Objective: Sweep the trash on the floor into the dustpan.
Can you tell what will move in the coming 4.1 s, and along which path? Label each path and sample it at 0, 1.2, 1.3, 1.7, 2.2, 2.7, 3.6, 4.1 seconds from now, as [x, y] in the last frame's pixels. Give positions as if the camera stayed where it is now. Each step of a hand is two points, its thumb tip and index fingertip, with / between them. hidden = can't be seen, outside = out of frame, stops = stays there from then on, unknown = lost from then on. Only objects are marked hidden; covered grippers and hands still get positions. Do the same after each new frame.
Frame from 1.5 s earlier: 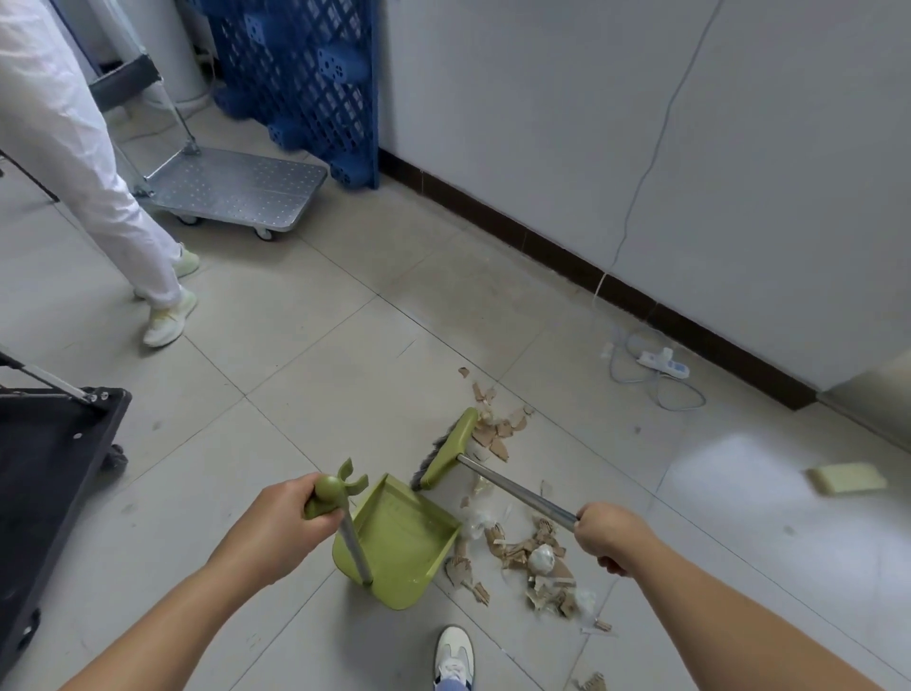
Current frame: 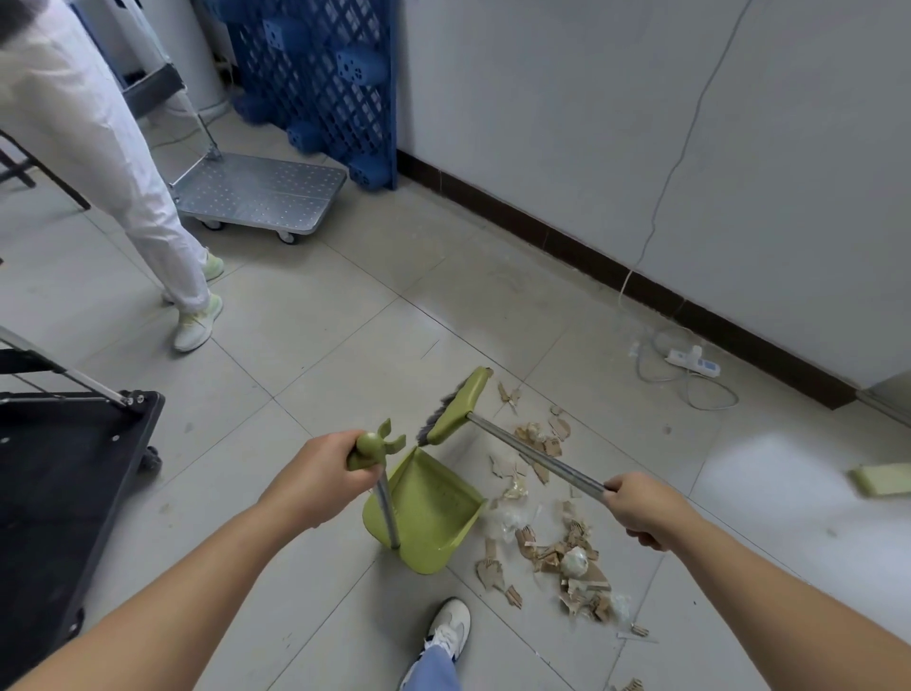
green broom with metal handle: [480, 422] [414, 322] [418, 321] [430, 320] [466, 335] [494, 360] [522, 394] [524, 336]
green long-handled dustpan: [423, 513] [391, 354] [392, 349] [400, 344] [423, 349] [436, 359] [448, 383] [442, 329]
pile of cardboard and paper scraps: [548, 530] [548, 530] [548, 530] [548, 530] [548, 530] [548, 530] [541, 493] [526, 435]
left hand: [378, 460]/[379, 465] [349, 335]/[351, 334] [351, 332]/[352, 331] [363, 322]/[363, 325] [384, 319]/[385, 321] [398, 325]/[393, 330] [424, 324]/[422, 328] [418, 292]/[419, 293]
right hand: [617, 491]/[604, 500] [499, 365]/[493, 376] [500, 363]/[495, 375] [517, 364]/[507, 378] [550, 396]/[541, 409] [573, 448]/[561, 458] [601, 504]/[587, 509] [572, 438]/[559, 443]

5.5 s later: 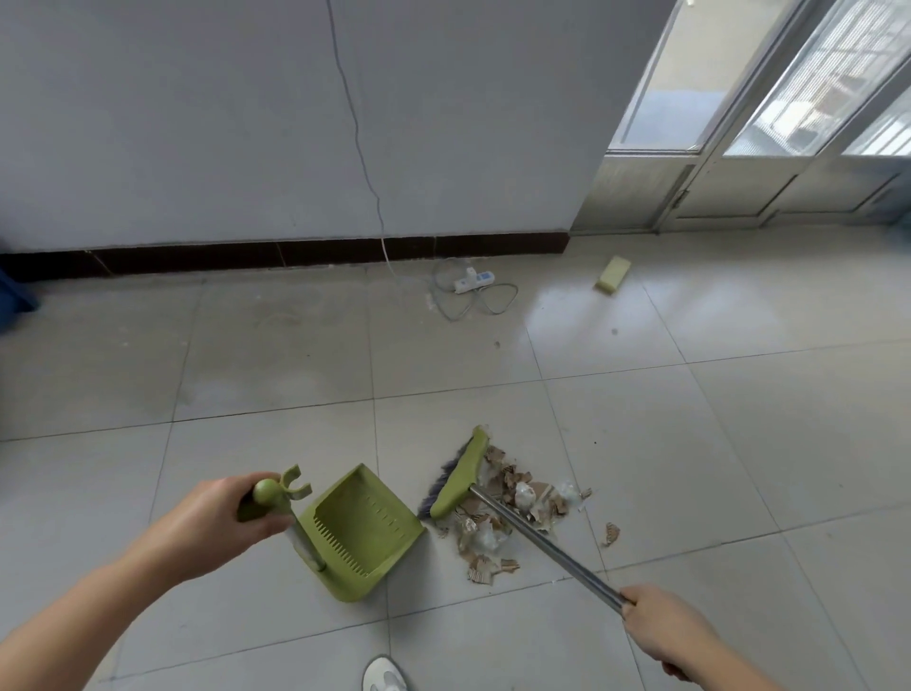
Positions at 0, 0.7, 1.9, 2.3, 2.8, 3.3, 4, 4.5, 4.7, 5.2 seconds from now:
green broom with metal handle: [485, 497] [486, 489] [491, 441] [508, 439] [530, 441] [509, 447] [493, 422] [497, 446] [518, 441] [611, 471]
green long-handled dustpan: [356, 534] [357, 504] [377, 420] [412, 415] [443, 423] [416, 416] [394, 386] [397, 402] [419, 407] [490, 414]
pile of cardboard and paper scraps: [503, 516] [500, 509] [493, 490] [506, 486] [523, 491] [504, 494] [488, 485] [493, 493] [499, 497] [506, 492]
left hand: [292, 519]/[287, 509] [309, 470]/[293, 476] [325, 381]/[322, 382] [358, 370]/[356, 369] [370, 374]/[394, 357] [354, 354]/[366, 342] [343, 326]/[345, 320] [338, 336]/[357, 324] [362, 340]/[372, 328] [438, 339]/[437, 338]
right hand: [639, 608]/[620, 618] [635, 609]/[611, 613] [577, 585]/[555, 589] [598, 584]/[577, 589] [612, 575]/[595, 577] [563, 597]/[547, 595] [520, 559]/[510, 557] [532, 612]/[514, 610] [569, 611]/[553, 618] [664, 683]/[665, 690]

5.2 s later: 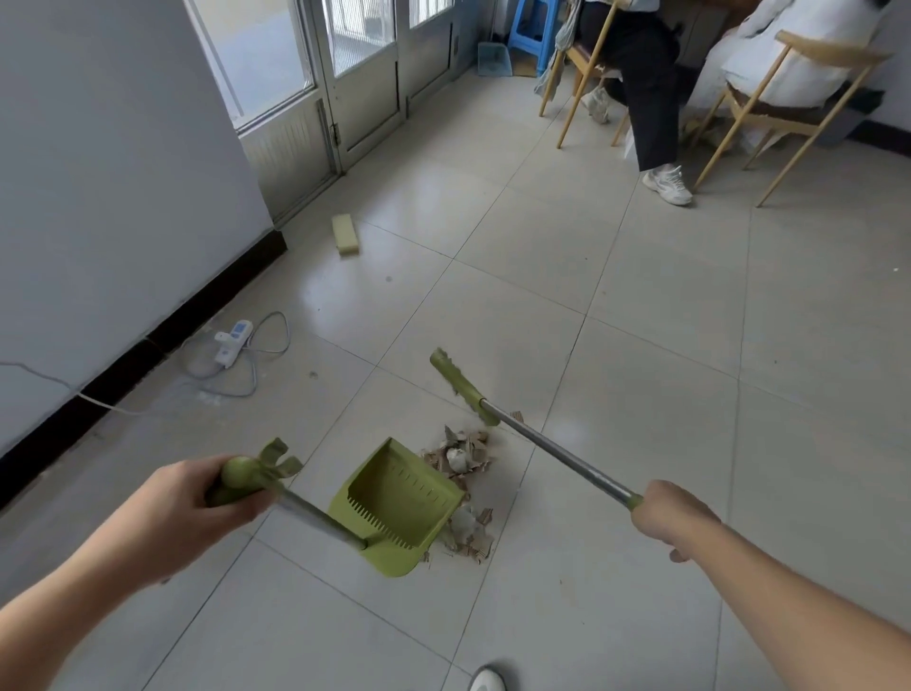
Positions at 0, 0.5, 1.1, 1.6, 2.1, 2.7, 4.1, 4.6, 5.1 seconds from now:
green broom with metal handle: [498, 413] [518, 395] [524, 385] [506, 417] [497, 438] [500, 471] [478, 472] [441, 482] [432, 473]
green long-handled dustpan: [393, 507] [370, 561] [335, 587] [314, 613] [328, 619] [353, 634] [311, 618] [300, 628] [280, 663]
pile of cardboard and paper scraps: [464, 487] [464, 487] [464, 487] [464, 487] [464, 487] [441, 510] [428, 507] [414, 524] [405, 534]
left hand: [273, 502]/[272, 505] [217, 627]/[237, 573] [227, 611]/[224, 606] [216, 631]/[208, 631] [205, 649]/[205, 645] [216, 666]/[219, 642] [165, 663]/[178, 617] [157, 659]/[166, 623] [152, 676]/[153, 672]
right hand: [647, 514]/[649, 515] [655, 490]/[655, 487] [647, 456]/[655, 464] [614, 468]/[622, 475] [576, 485]/[575, 487] [589, 536]/[585, 539] [581, 553]/[569, 558] [582, 562]/[565, 554] [547, 544]/[532, 538]

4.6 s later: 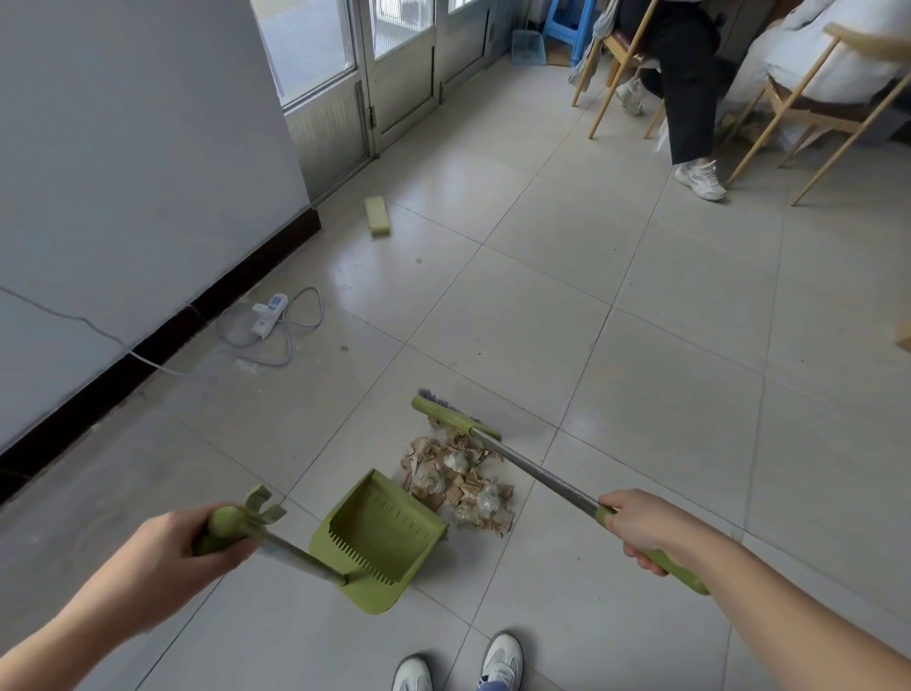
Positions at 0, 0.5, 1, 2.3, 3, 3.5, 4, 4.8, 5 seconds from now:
green broom with metal handle: [485, 439] [477, 430] [473, 428] [479, 419] [447, 476] [410, 527] [386, 564] [372, 477] [376, 490]
green long-handled dustpan: [376, 541] [356, 572] [354, 598] [346, 589] [355, 575] [353, 591] [353, 602] [339, 622] [334, 620]
pile of cardboard and paper scraps: [455, 479] [448, 486] [448, 486] [448, 486] [432, 516] [417, 553] [406, 573] [379, 586] [379, 586]
left hand: [256, 554]/[266, 523] [249, 570]/[252, 567] [255, 598]/[256, 594] [259, 610]/[261, 596] [281, 586]/[278, 589] [282, 597]/[279, 600] [279, 607]/[278, 611] [248, 648]/[248, 648] [246, 651]/[243, 653]
right hand: [621, 515]/[602, 510] [588, 497]/[571, 494] [575, 498]/[562, 500] [569, 481]/[556, 479] [564, 524]/[548, 521] [552, 581]/[527, 573] [550, 630]/[520, 602] [499, 530]/[480, 513] [481, 522]/[476, 509]

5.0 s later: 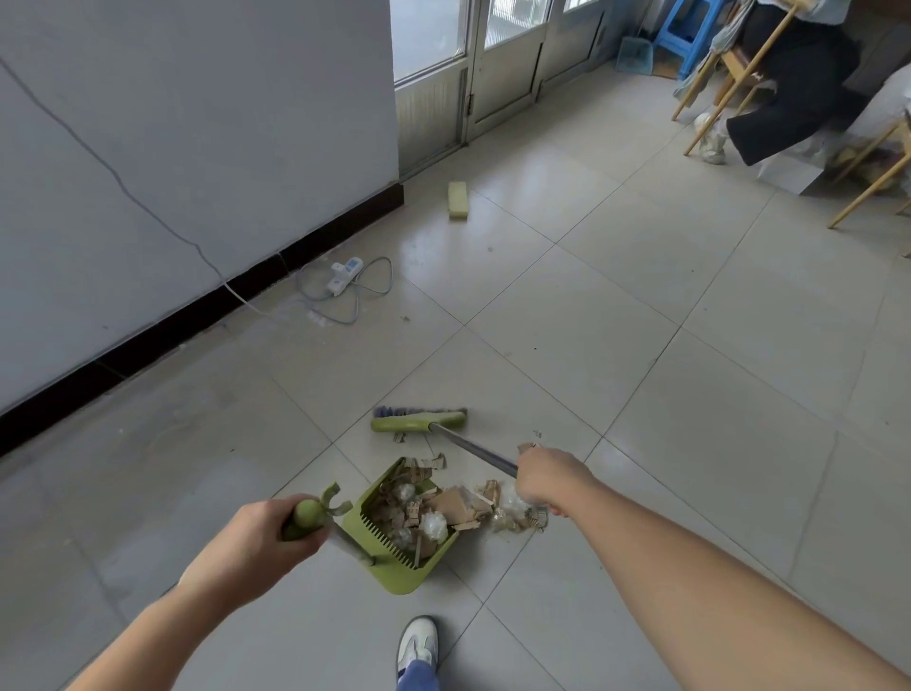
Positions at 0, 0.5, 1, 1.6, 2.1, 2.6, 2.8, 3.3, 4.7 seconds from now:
green broom with metal handle: [444, 432] [479, 469] [474, 506] [485, 456] [480, 509] [537, 461] [570, 456] [595, 489] [540, 542]
green long-handled dustpan: [400, 527] [399, 528] [405, 536] [407, 530] [409, 535] [438, 559] [447, 572] [456, 559] [470, 607]
pile of cardboard and paper scraps: [441, 507] [444, 505] [442, 527] [434, 520] [442, 532] [482, 561] [482, 561] [482, 561] [507, 609]
left hand: [325, 532]/[322, 532] [330, 528]/[323, 535] [332, 535]/[327, 540] [333, 535]/[331, 536] [337, 531]/[337, 533] [362, 546]/[361, 542] [370, 565]/[369, 554] [384, 559]/[389, 545] [402, 587]/[406, 585]
right hand: [540, 480]/[533, 471] [607, 513]/[593, 507] [649, 540]/[619, 548] [586, 520]/[573, 502] [641, 557]/[610, 558] [701, 533]/[671, 515] [721, 540]/[695, 522] [686, 564]/[686, 566] outside/[698, 656]

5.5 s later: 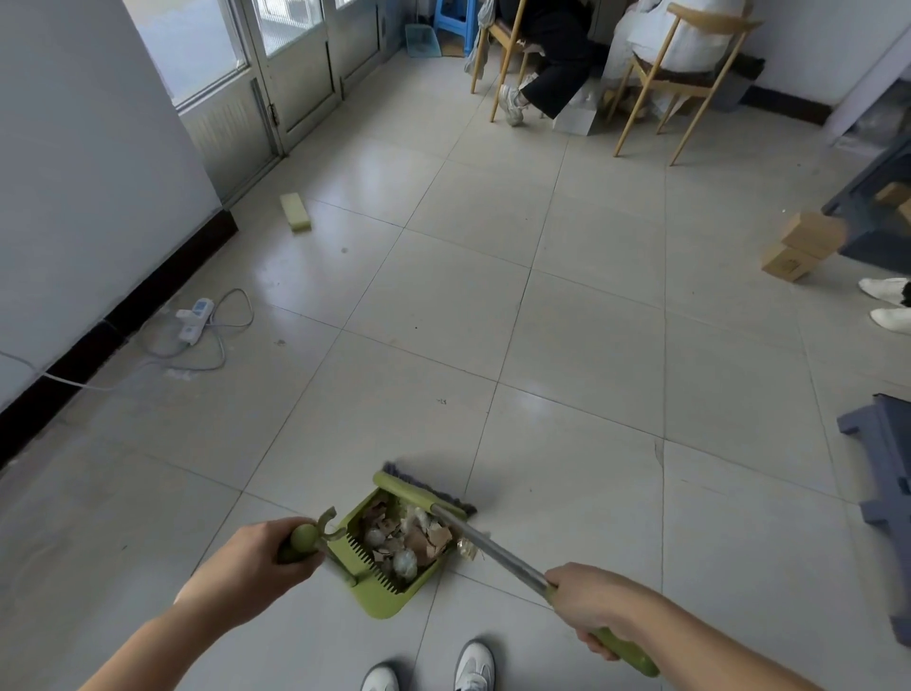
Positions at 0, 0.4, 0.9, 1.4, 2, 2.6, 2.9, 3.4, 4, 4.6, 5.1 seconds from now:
green broom with metal handle: [448, 517] [413, 529] [453, 484] [459, 509] [441, 541] [457, 482] [445, 507] [419, 547] [407, 519] [367, 493] [436, 474]
green long-handled dustpan: [389, 550] [385, 553] [381, 561] [382, 560] [374, 567] [359, 566] [353, 564] [349, 570] [331, 604] [329, 601] [343, 594]
pile of cardboard and paper scraps: [407, 536] [402, 546] [399, 545] [399, 545] [386, 559] [368, 552] [368, 552] [357, 561] [338, 591] [336, 588] [350, 580]
left hand: [323, 554]/[324, 552] [320, 559]/[320, 557] [316, 568]/[318, 566] [307, 567]/[305, 568] [303, 578]/[302, 581] [281, 596]/[291, 565] [271, 595]/[283, 562] [268, 596]/[276, 570] [243, 651]/[248, 644] [251, 655]/[253, 650] [261, 647]/[266, 641]
right hand: [573, 590]/[554, 603] [557, 597]/[536, 605] [594, 553]/[572, 536] [563, 577]/[550, 575] [594, 581]/[577, 587] [569, 543]/[554, 540] [540, 582]/[530, 570] [561, 588]/[552, 601] [552, 558]/[533, 562] [487, 513]/[472, 507] [556, 510]/[539, 505]

